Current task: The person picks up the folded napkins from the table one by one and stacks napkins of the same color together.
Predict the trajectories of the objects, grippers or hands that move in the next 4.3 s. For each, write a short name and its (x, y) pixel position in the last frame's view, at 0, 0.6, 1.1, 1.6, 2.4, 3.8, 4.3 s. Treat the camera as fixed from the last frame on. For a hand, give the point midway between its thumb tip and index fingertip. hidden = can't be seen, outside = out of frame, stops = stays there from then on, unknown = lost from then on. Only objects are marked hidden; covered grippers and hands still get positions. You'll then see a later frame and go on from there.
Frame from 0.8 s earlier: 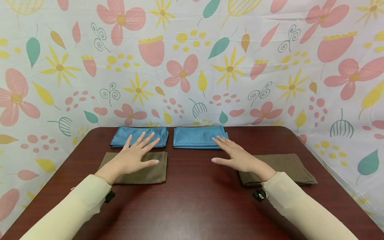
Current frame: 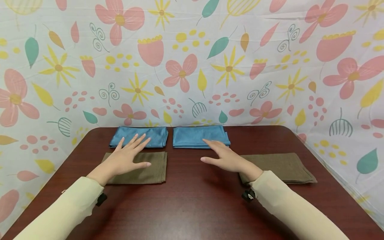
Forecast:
left hand: (157, 151) (146, 150) (137, 151) (131, 152) (125, 155) (110, 160) (108, 163)
right hand: (208, 148) (198, 148) (193, 146) (190, 147) (185, 151) (172, 160) (169, 161)

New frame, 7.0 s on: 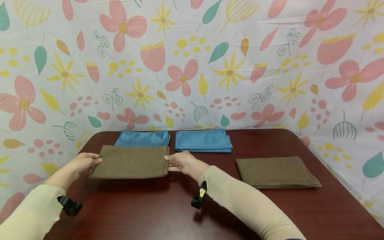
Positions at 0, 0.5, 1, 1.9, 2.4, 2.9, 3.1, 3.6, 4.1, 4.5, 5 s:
folded brown napkin: (132, 161) (133, 158) (137, 158) (154, 154) (165, 151) (175, 151) (178, 151) (185, 148) (195, 147) (203, 148) (211, 147)
right hand: (174, 157) (177, 153) (181, 151) (197, 147) (209, 144) (218, 144) (220, 144) (226, 141) (234, 141) (242, 140) (250, 140)

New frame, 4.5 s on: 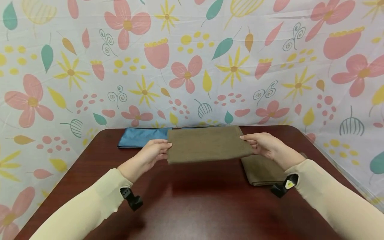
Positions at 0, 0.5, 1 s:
folded brown napkin: (207, 144) (215, 143) (225, 144)
left hand: (176, 142) (185, 143) (194, 144)
right hand: (247, 136) (255, 136) (265, 134)

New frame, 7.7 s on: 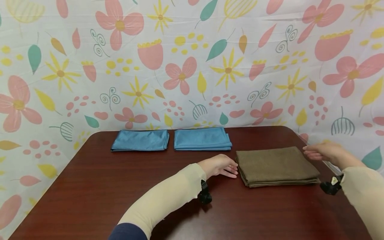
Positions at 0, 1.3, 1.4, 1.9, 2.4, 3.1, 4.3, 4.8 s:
left hand: (244, 166) (230, 152) (228, 151) (224, 147) (221, 142) (213, 133) (196, 127) (187, 130)
right hand: (309, 150) (296, 135) (294, 134) (288, 130) (283, 128) (272, 127) (250, 124) (244, 128)

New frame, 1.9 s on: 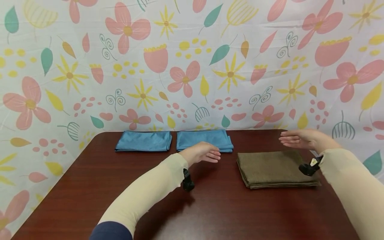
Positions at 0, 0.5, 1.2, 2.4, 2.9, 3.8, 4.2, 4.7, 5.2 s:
left hand: (225, 149) (222, 144) (215, 135) (198, 129) (190, 131) (185, 136) (183, 137) (186, 140) (186, 139)
right hand: (289, 133) (284, 131) (273, 130) (252, 127) (245, 130) (239, 138) (236, 137) (236, 138) (232, 140)

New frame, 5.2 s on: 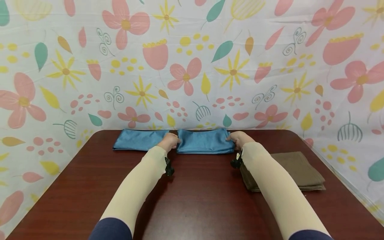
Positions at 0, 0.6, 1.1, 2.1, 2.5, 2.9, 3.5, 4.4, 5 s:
folded blue napkin: (205, 141) (204, 142) (203, 137) (199, 129) (196, 127) (192, 126) (184, 125) (173, 125) (160, 129)
left hand: (186, 139) (185, 137) (182, 134) (177, 125) (175, 122) (169, 121) (161, 122) (150, 121) (138, 124)
right hand: (234, 140) (234, 138) (234, 135) (229, 128) (232, 126) (228, 124) (220, 122) (209, 123) (195, 128)

